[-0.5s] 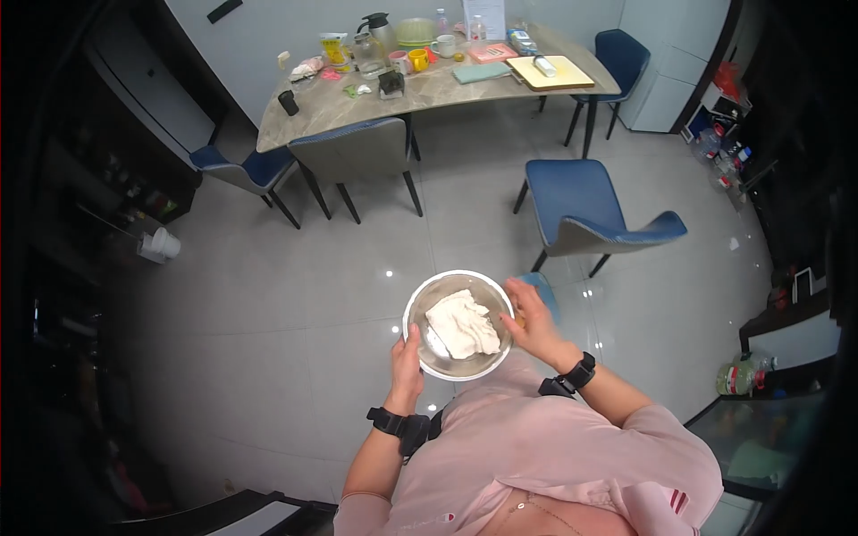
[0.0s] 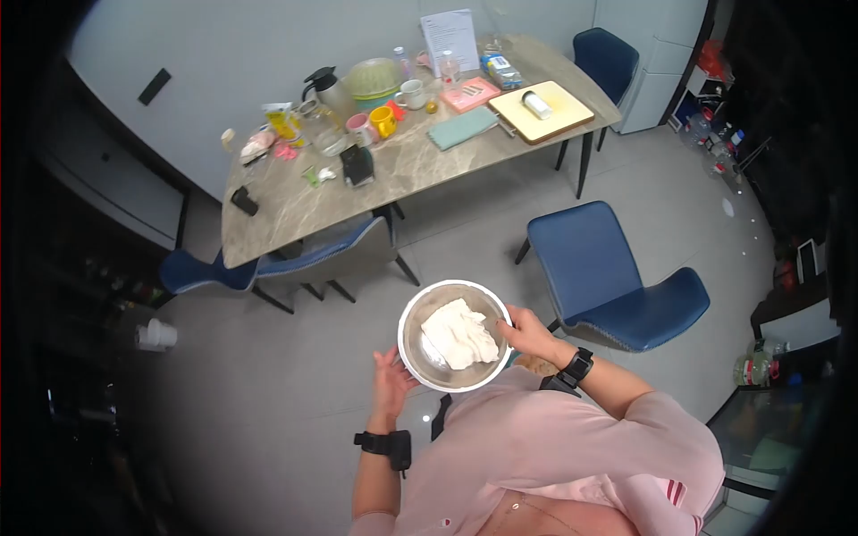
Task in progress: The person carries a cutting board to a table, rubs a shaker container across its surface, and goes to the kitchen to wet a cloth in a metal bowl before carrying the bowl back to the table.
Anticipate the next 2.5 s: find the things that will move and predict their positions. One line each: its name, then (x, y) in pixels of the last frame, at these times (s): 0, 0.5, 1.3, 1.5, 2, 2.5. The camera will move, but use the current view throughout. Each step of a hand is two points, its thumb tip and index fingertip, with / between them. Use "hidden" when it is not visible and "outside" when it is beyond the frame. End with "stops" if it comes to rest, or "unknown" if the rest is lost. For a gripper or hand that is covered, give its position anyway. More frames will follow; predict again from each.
metal bowl with white cloth: (456, 336) (515, 189) (538, 70) (534, 56) (559, 74) (553, 69)
blue and white wet wipes pack: (500, 70) (500, 70) (500, 70) (500, 70) (500, 65) (530, 56)
left hand: (379, 351)/(407, 343) (388, 220)/(395, 223) (420, 149)/(425, 153) (452, 99)/(451, 103) (505, 67)/(495, 73) (527, 66)/(517, 70)
right hand: (497, 325)/(493, 320) (546, 196)/(543, 193) (556, 72)/(553, 76) (552, 56)/(549, 59) (576, 74)/(572, 74) (570, 66)/(567, 68)

